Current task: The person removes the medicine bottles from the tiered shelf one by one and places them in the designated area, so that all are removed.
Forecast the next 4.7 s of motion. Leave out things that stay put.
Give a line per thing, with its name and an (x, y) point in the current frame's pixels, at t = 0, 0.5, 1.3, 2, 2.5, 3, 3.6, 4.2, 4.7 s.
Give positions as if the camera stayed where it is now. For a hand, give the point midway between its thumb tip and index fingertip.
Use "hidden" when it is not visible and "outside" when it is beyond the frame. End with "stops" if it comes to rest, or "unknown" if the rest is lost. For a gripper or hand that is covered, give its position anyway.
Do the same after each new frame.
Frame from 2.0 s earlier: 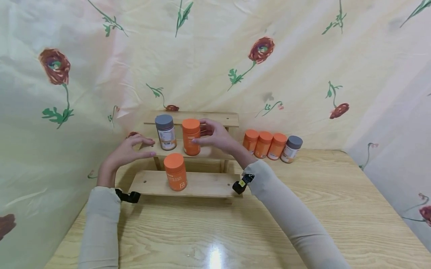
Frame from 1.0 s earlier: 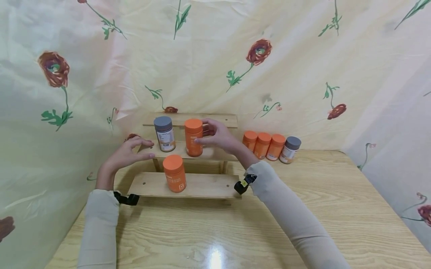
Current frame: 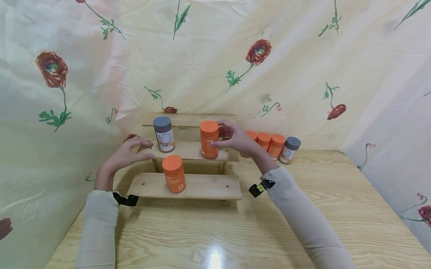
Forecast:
orange medicine bottle: (209, 140) (219, 141) (233, 142) (247, 141) (251, 142) (253, 146) (252, 151) (251, 156) (250, 158)
right hand: (217, 136) (227, 138) (242, 139) (256, 138) (260, 139) (262, 143) (261, 150) (259, 152) (258, 155)

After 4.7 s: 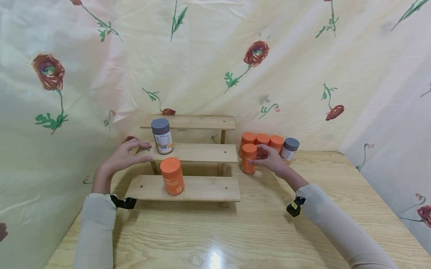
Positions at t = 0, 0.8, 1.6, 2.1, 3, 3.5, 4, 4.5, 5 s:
right hand: (256, 156) (257, 155) (257, 154) (261, 150) (254, 131) (235, 130) (212, 128) (195, 128) (186, 130)

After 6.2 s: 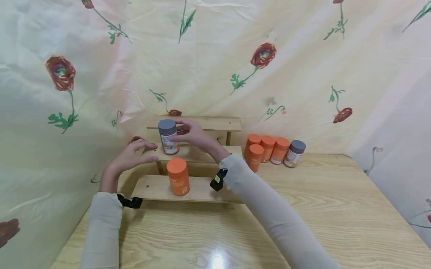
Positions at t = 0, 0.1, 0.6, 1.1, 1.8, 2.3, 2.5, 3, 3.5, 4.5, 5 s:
white medicine bottle with gray cap: (168, 137) (168, 137) (169, 138) (177, 139) (191, 141) (200, 142) (205, 143) (217, 145) (231, 146) (253, 144) (266, 145)
right hand: (175, 130) (175, 130) (176, 131) (184, 133) (198, 135) (208, 136) (212, 137) (225, 139) (239, 140) (262, 138) (273, 140)

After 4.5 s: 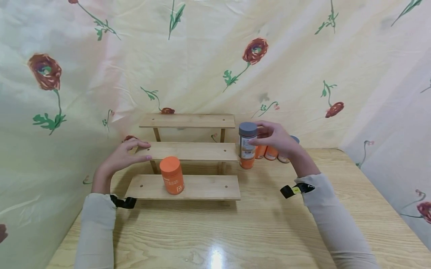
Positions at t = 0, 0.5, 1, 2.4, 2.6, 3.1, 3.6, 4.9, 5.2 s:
white medicine bottle with gray cap: (247, 140) (259, 142) (269, 146) (266, 158) (266, 158) stops
right hand: (255, 134) (267, 136) (278, 140) (275, 152) (275, 152) (274, 152) (273, 152) (276, 141) (272, 134)

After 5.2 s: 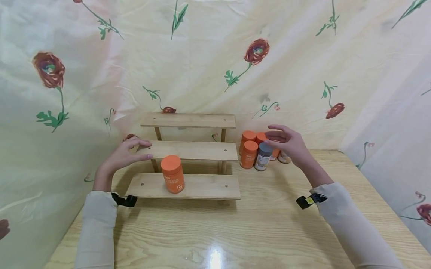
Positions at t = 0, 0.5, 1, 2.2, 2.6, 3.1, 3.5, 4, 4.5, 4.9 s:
orange medicine bottle: (173, 174) (173, 174) (173, 174) (173, 175) (172, 174) (173, 175) (180, 173) (196, 169) (211, 160) (227, 153)
right hand: (273, 134) (240, 139) (205, 156) (181, 168) (180, 168) (181, 168) (187, 166) (203, 161) (220, 153) (238, 146)

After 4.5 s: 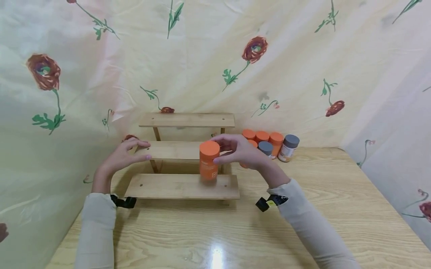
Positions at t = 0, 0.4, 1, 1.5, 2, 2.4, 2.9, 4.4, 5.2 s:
orange medicine bottle: (209, 160) (226, 153) (252, 148) (272, 146) (285, 151) (286, 154) (283, 158) (279, 158) (278, 157)
right hand: (218, 153) (236, 146) (263, 139) (283, 139) (296, 143) (298, 147) (294, 150) (290, 151) (290, 150)

